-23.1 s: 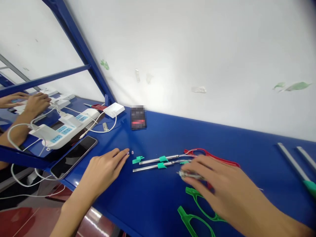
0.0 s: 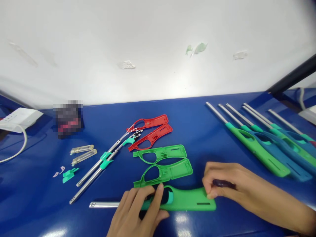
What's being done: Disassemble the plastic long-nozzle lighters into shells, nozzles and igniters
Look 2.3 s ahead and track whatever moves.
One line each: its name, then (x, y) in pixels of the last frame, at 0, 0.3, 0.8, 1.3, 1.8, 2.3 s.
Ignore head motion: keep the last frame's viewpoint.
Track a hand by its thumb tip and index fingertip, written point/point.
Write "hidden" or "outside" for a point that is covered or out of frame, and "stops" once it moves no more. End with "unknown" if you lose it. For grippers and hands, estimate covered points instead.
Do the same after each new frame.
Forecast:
green long-nozzle lighter: (166, 199) (166, 198) (168, 204) (160, 208) (162, 207) (163, 206)
screwdriver with purple and red handle: (223, 184) (226, 194) (128, 160) (75, 152) (68, 158) (67, 159)
right hand: (202, 189)/(213, 199) (203, 202)/(214, 214) (118, 171)/(121, 177) (61, 170)/(71, 162) (58, 174)/(67, 163) (54, 173)/(65, 162)

